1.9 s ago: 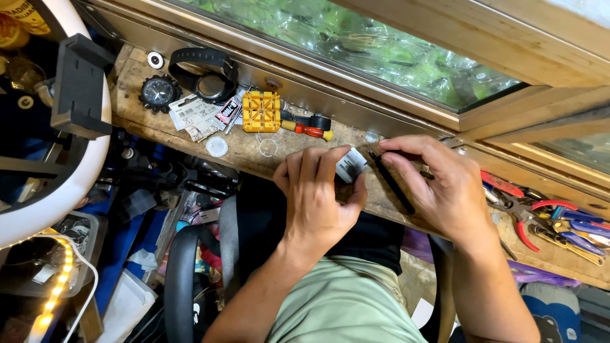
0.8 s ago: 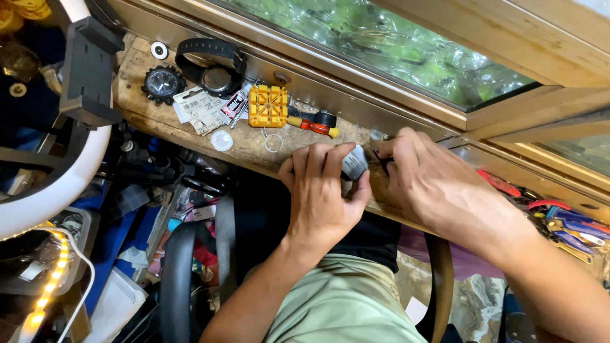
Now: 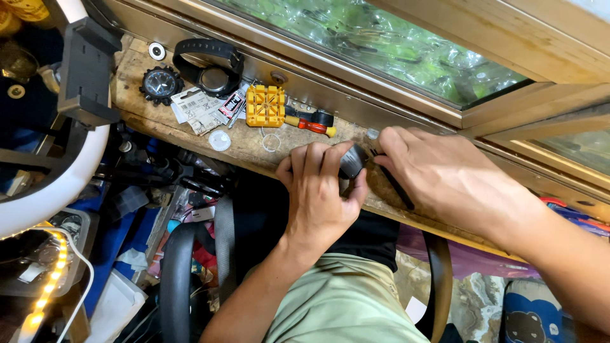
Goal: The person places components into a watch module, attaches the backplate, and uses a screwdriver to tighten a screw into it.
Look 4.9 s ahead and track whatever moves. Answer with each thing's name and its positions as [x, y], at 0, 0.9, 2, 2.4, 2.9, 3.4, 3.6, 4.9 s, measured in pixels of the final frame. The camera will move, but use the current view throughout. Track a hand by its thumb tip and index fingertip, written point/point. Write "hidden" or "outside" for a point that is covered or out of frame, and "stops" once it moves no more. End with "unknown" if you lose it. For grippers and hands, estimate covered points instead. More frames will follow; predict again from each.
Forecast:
left hand: [362, 175]/[351, 147] [361, 176]/[351, 148] [360, 179]/[350, 148] [358, 180]/[348, 150] [348, 184]/[350, 149] [345, 184]/[352, 151] stops
right hand: [373, 167]/[399, 165] [373, 161]/[396, 161] [368, 149]/[371, 145] [362, 147]/[382, 149] [366, 155]/[388, 155] [365, 157]/[391, 155] [359, 150]/[385, 148] [362, 149]/[387, 155]

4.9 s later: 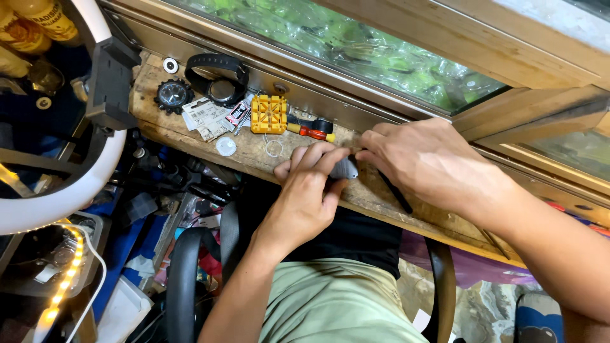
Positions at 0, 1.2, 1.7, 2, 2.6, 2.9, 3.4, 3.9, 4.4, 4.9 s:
small black precision screwdriver: hidden [388, 152] [384, 154] [382, 154] [381, 155] [377, 166] [376, 155] hidden hidden hidden
left hand: [341, 186]/[349, 156] [361, 179]/[353, 152] [348, 182]/[357, 160] [346, 183]/[358, 159] [347, 181]/[356, 159] [353, 179]/[356, 159] stops
right hand: [359, 154]/[383, 159] [389, 161]/[380, 151] [383, 163]/[373, 152] [379, 164]/[371, 154] [378, 165]/[369, 153] [379, 176]/[366, 164] [371, 166]/[370, 155] [368, 156]/[391, 159] [366, 160]/[390, 159] [362, 163]/[390, 165]

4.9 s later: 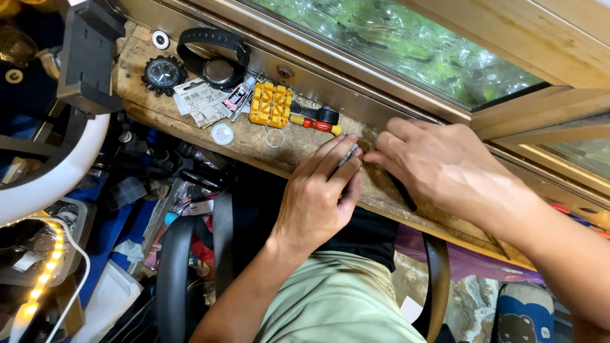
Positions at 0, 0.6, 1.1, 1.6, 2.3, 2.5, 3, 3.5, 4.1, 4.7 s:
small black precision screwdriver: hidden hidden hidden [388, 144] [382, 145] [385, 145] [380, 147] [377, 159] stops
left hand: [356, 171]/[361, 155] [355, 172]/[362, 155] [354, 171]/[362, 154] [346, 178]/[360, 162] [345, 180]/[355, 140] [348, 180]/[351, 127] [350, 175]/[346, 123] [352, 174]/[350, 127] [351, 174]/[355, 121] [352, 177]/[350, 117]
right hand: [370, 158]/[399, 161] [369, 160]/[395, 157] [369, 160]/[397, 159] [387, 156]/[390, 140] [383, 153]/[373, 139] [386, 152]/[377, 139] [385, 154]/[375, 143] [382, 167]/[376, 152] [380, 166]/[375, 151] [386, 166]/[380, 153]

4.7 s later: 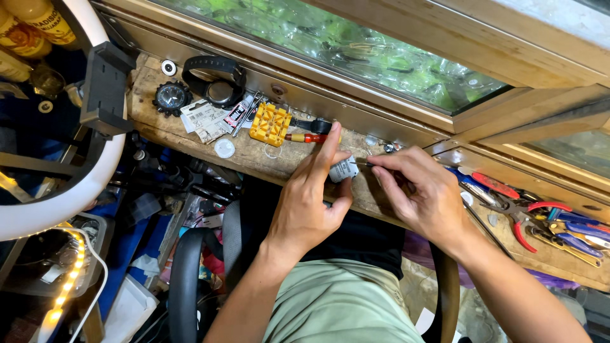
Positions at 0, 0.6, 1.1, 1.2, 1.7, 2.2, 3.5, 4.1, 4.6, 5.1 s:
small black precision screwdriver: [370, 164] [369, 162] [368, 159] [369, 158] [371, 157] [370, 159] [375, 149] [367, 149] [355, 151] [354, 153]
right hand: [377, 172]/[370, 159] [375, 169]/[367, 156] [373, 167]/[366, 154] [373, 166]/[368, 153] [376, 164]/[371, 151] [375, 165]/[369, 152] [373, 154]/[368, 147] [362, 156]/[364, 149] [360, 164]/[373, 157] [356, 156]/[371, 148]

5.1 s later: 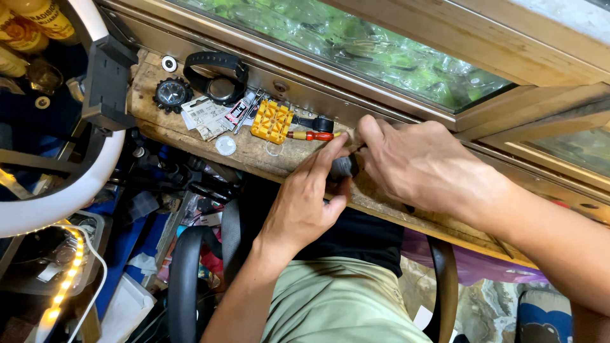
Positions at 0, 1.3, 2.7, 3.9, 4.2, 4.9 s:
rectangular wristwatch with silver backplate: [343, 167] [345, 167] [358, 161] [380, 161] stops
small black precision screwdriver: [357, 150] [351, 146] [379, 139] stops
left hand: [344, 184]/[344, 136] [346, 181]/[346, 138] [369, 172]/[350, 143] [369, 168]/[365, 137] [373, 166]/[370, 134] [372, 167]/[370, 135]
right hand: [360, 153]/[375, 145] [358, 156]/[376, 151] [375, 166]/[365, 153] [382, 177]/[390, 148] [388, 181]/[402, 149] [385, 181]/[400, 150]

